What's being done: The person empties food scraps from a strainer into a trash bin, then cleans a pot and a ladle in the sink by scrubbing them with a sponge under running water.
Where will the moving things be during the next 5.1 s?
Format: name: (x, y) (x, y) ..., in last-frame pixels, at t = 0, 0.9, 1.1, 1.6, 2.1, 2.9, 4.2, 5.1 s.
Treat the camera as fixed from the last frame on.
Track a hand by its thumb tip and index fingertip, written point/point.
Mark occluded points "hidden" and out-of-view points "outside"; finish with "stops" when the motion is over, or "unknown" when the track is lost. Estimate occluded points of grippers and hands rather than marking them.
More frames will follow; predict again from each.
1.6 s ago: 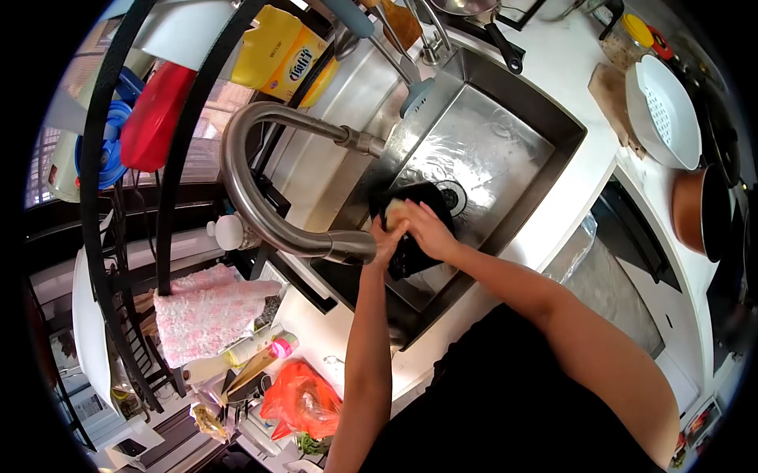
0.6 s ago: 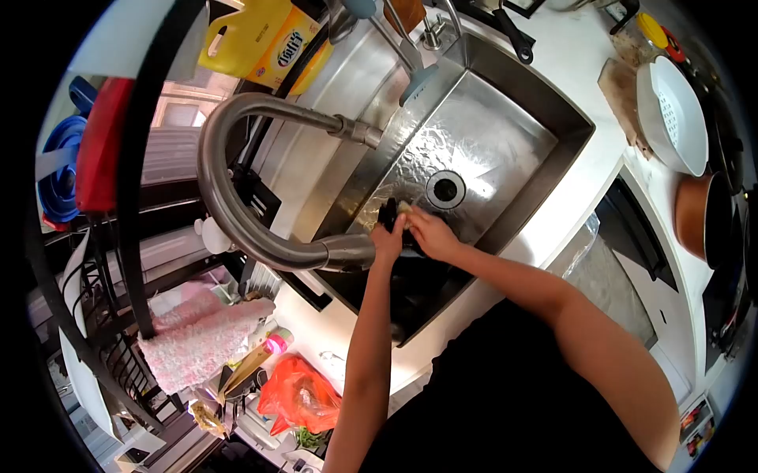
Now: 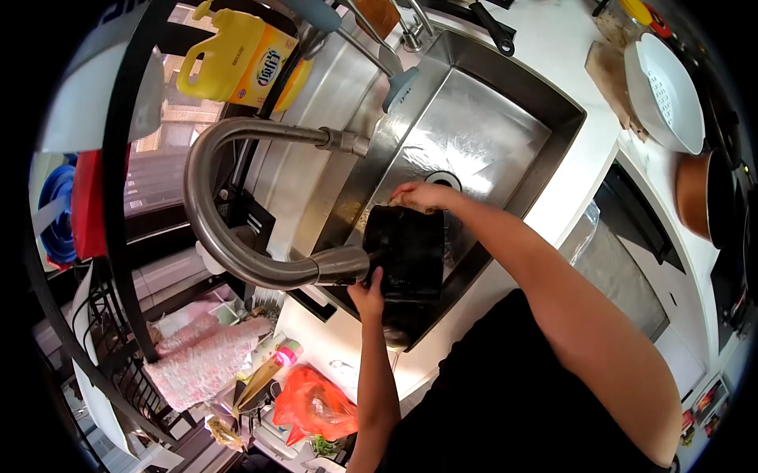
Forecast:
black two-handled pot: (404, 253) (392, 247) (394, 241) (410, 232) (408, 238) (405, 252) (387, 261) (382, 265)
yellowish sponge: (398, 201) (401, 212) (401, 218) (402, 230) (403, 242) (387, 244) (397, 206) (395, 201)
left hand: (378, 268)/(372, 265) (380, 249)/(366, 250) (408, 240)/(392, 239) (384, 264)/(376, 258) (387, 276)/(374, 275) (378, 273)/(392, 267) (369, 274)/(385, 270) (363, 276)/(380, 272)
right hand: (401, 202)/(394, 200) (405, 224)/(402, 220) (390, 238)/(399, 214) (427, 177)/(435, 172) (393, 240)/(387, 219) (381, 242)/(376, 237) (410, 212)/(400, 209) (418, 211)/(414, 204)

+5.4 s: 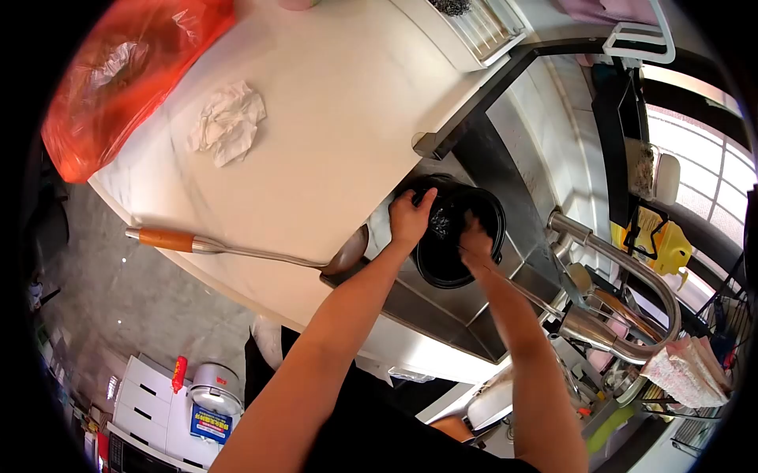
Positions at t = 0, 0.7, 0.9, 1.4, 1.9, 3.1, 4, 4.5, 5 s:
yellowish sponge: (469, 221) (462, 207) (429, 242) (501, 215) (506, 217) hidden hidden (459, 210) (457, 211)
right hand: (452, 247)/(456, 239) (453, 199)/(445, 194) (435, 220)/(426, 212) (500, 210)/(499, 208) (507, 213)/(507, 208) (412, 249)/(415, 232) (426, 239)/(423, 226) (458, 218)/(480, 210) (462, 217)/(481, 208)

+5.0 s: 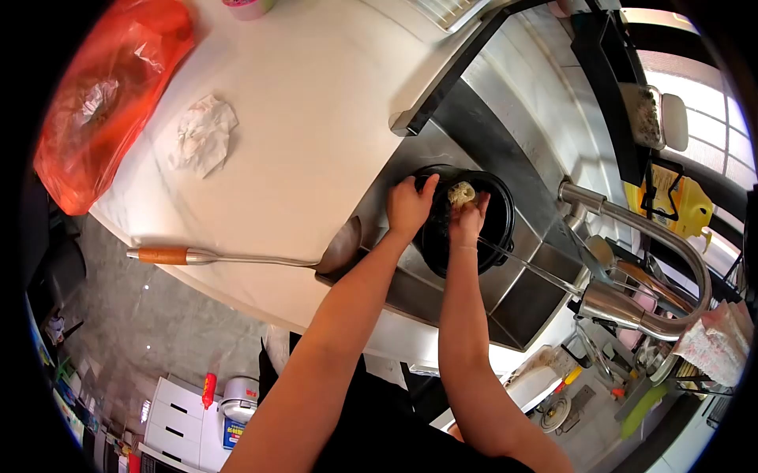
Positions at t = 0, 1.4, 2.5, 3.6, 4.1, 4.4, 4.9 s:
black two-handled pot: (462, 222) (460, 223) (463, 226) (473, 242) (505, 299) (530, 306) (517, 297)
left hand: (436, 176)/(417, 191) (436, 176)/(417, 192) (434, 178)/(415, 192) (441, 196)/(423, 198) (554, 261)/(540, 265) (550, 288)/(560, 275) (534, 267)/(517, 247)
right hand: (466, 200)/(485, 188) (469, 216)/(470, 196) (469, 202)/(469, 194) (416, 277)/(428, 252) (493, 303)/(496, 293) (533, 316)/(528, 303) (527, 323)/(515, 305)

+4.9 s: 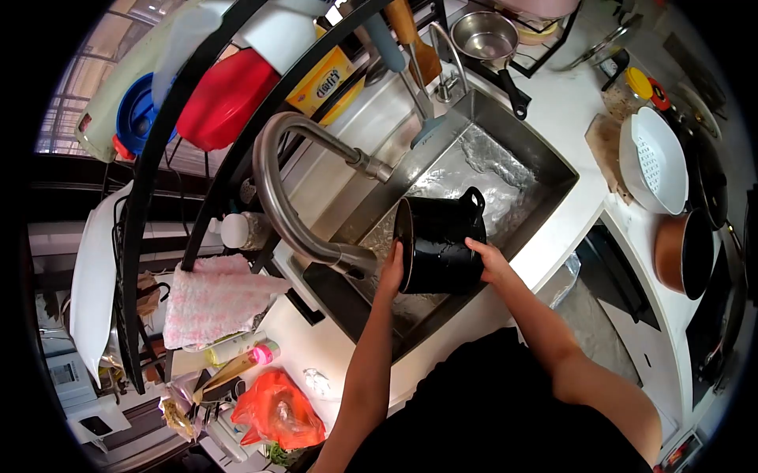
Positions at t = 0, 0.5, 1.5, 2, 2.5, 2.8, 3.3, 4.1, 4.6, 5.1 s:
black two-handled pot: (441, 245) (417, 256) (408, 266) (406, 270) (405, 267) (401, 271) (407, 265) stops
yellowish sponge: hidden hidden (385, 252) (376, 261) (397, 294) hidden hidden hidden (403, 261) (408, 265)
left hand: (401, 241)/(402, 238) (389, 244)/(379, 242) (362, 269)/(364, 270) (361, 276)/(366, 280) (363, 273)/(363, 273) (354, 278)/(357, 281) (367, 266)/(358, 269) (369, 265)/(364, 271) (370, 268)/(363, 274) (362, 268)/(358, 270)
right hand: (466, 239)/(458, 239) (413, 269)/(414, 264) (381, 255)/(382, 231) (370, 247)/(371, 243) (381, 276)/(378, 275) (433, 272)/(438, 264) (418, 259)/(410, 253) (402, 267)/(399, 259) (405, 273)/(401, 267) (408, 279)/(404, 275)

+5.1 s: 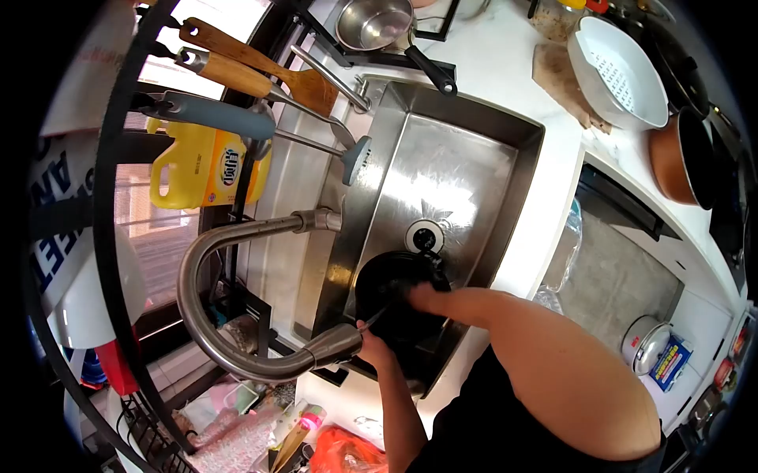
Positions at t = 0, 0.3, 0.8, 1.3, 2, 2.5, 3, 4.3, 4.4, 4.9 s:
black two-handled pot: (400, 298) (399, 300) (421, 277) (414, 274) (389, 307) (407, 294) (405, 296) (407, 302) (404, 303) (396, 292)
yellowish sponge: (405, 290) hidden hidden hidden hidden hidden (388, 273) (466, 211) stops
left hand: (358, 322)/(356, 322) (356, 316)/(355, 315) (410, 282)/(393, 267) (376, 291)/(379, 284) (358, 315)/(358, 315) (362, 304)/(361, 308) (359, 313)/(356, 318) (374, 314)/(382, 320) (374, 313)/(381, 319) (376, 297)/(372, 302)
right hand: (411, 304)/(406, 300) (399, 333)/(389, 330) (437, 264)/(437, 251) (437, 266)/(433, 253) (389, 334)/(376, 321) (384, 294)/(382, 294) (379, 270)/(374, 272) (375, 313)/(385, 315) (377, 311)/(387, 312) (319, 231)/(336, 192)

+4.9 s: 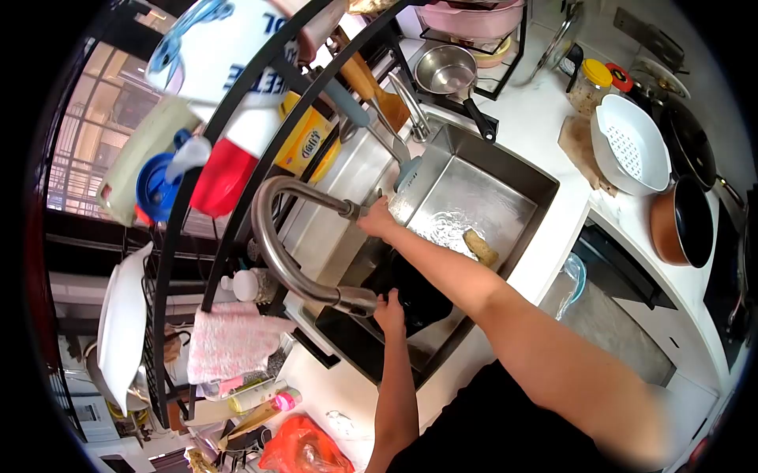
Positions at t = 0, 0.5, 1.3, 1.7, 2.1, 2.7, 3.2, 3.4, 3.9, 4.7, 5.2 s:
black two-handled pot: (409, 290) (421, 278) (421, 281) (431, 256) (459, 213) (470, 187) (471, 196) (461, 203) (478, 206) (464, 200) (464, 183)
left hand: (392, 288)/(386, 294) (392, 279)/(388, 283) (429, 251)/(427, 259) (477, 214)/(464, 222) (447, 176)/(453, 185) (444, 166)/(448, 171) (461, 199)/(464, 207) (441, 208)/(439, 212) (424, 176)/(433, 186) (420, 195)/(419, 198) (458, 169)/(457, 167)
right hand: (362, 220)/(383, 195) (411, 116)/(413, 114) (414, 297)/(424, 291) (464, 243)/(456, 242) (456, 216)/(458, 215) (443, 154)/(447, 160) (438, 186)/(449, 182) (454, 197)/(457, 192) (489, 213)/(489, 199) (509, 217)/(500, 216) (467, 192)/(466, 183)

